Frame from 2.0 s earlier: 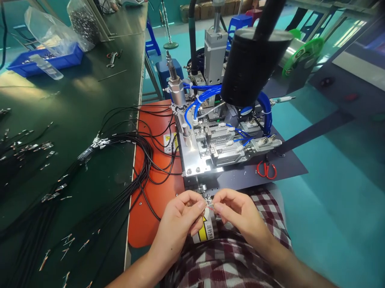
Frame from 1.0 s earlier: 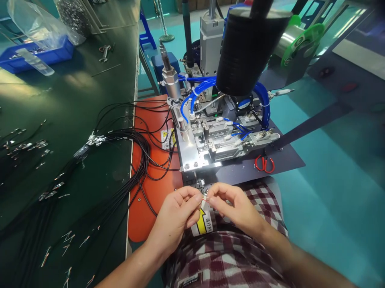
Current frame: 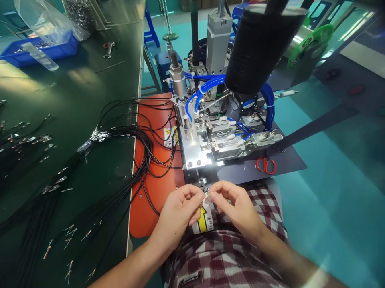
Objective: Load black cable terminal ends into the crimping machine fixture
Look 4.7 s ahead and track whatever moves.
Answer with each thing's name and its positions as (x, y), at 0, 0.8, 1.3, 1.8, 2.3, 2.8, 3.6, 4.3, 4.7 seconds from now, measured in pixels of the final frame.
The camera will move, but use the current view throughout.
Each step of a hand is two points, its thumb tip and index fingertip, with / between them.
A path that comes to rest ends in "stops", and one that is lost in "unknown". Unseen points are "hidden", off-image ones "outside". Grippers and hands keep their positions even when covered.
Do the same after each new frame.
black cable with stripped wire ends: (151, 201) (150, 201) (154, 193) stops
left hand: (206, 190)/(204, 201) (204, 190)/(202, 190) (195, 189)/(205, 184) stops
right hand: (208, 194)/(209, 199) (208, 186)/(212, 195) (207, 177)/(211, 184) stops

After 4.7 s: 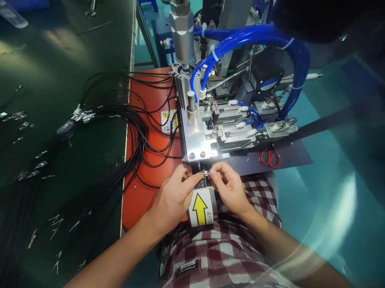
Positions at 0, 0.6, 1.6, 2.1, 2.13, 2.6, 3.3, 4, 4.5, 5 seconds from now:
right hand: (211, 170)/(212, 177) (209, 170)/(212, 177) (211, 170)/(211, 175) (210, 169)/(211, 174) (210, 170)/(211, 174) (211, 170)/(210, 174) (207, 172)/(208, 175) (209, 169)/(211, 175) (208, 178)/(209, 185) (211, 172)/(213, 179)

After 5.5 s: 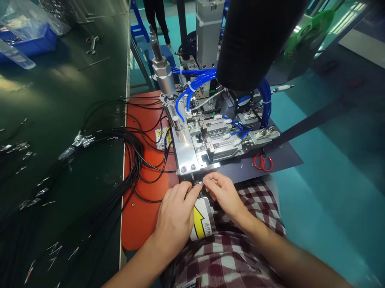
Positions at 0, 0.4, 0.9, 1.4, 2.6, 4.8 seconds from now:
black cable with stripped wire ends: (148, 201) (148, 200) (149, 201) (148, 201) (164, 201) hidden
left hand: (188, 199)/(199, 186) (189, 199)/(200, 185) (189, 198)/(200, 185) (190, 197)/(200, 186) (162, 223)/(159, 199) (119, 194)/(119, 196)

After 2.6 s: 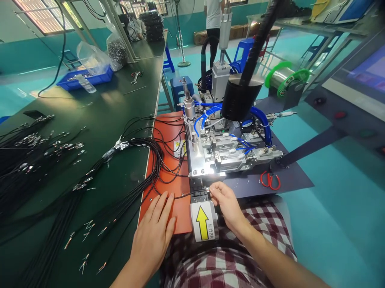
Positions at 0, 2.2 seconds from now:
left hand: (173, 217)/(174, 196) (151, 181)/(148, 186)

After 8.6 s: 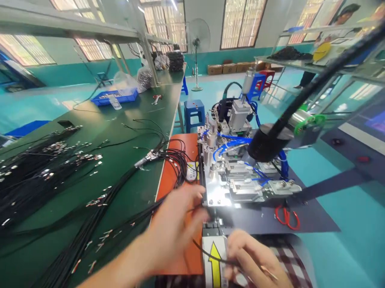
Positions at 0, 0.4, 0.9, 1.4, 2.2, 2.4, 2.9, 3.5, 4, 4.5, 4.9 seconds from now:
black cable with stripped wire ends: (202, 250) (182, 228) (188, 227) (188, 227) (186, 230) (187, 228) (187, 226) stops
left hand: (194, 207)/(196, 187) (224, 260)/(228, 253) (235, 246)/(236, 238) (235, 246)/(240, 236) (235, 248)/(233, 241) (239, 252)/(237, 260) (238, 247)/(232, 254) (240, 247)/(229, 252) (236, 242)/(226, 249) (235, 242)/(226, 248) (237, 247)/(230, 250)
right hand: (233, 245)/(233, 263) (237, 247)/(240, 245) (243, 239)/(241, 242) (238, 238)/(237, 246) (238, 241)/(240, 250) (237, 244)/(240, 253) (239, 245)/(239, 249) (237, 241)/(239, 243) (240, 259)/(231, 238) (239, 250)/(236, 242) (233, 241)/(233, 245)

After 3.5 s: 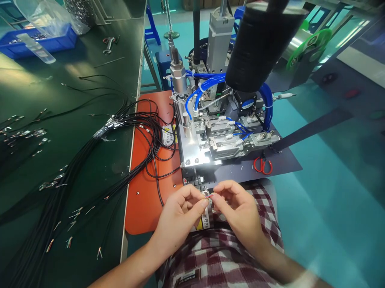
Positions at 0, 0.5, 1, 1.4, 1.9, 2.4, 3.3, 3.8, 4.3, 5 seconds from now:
left hand: (214, 200)/(204, 206) (210, 197)/(202, 204) (209, 196)/(201, 203) (212, 200)/(205, 204) (207, 196)/(204, 200) (203, 191)/(199, 196) stops
right hand: (212, 195)/(214, 196) (215, 208)/(205, 194) (214, 202)/(211, 196) (208, 196)/(209, 198) (206, 200)/(208, 205) (214, 198)/(208, 194) (212, 204)/(206, 198) (212, 204)/(207, 197) (205, 198)/(204, 198) (208, 201)/(203, 198)

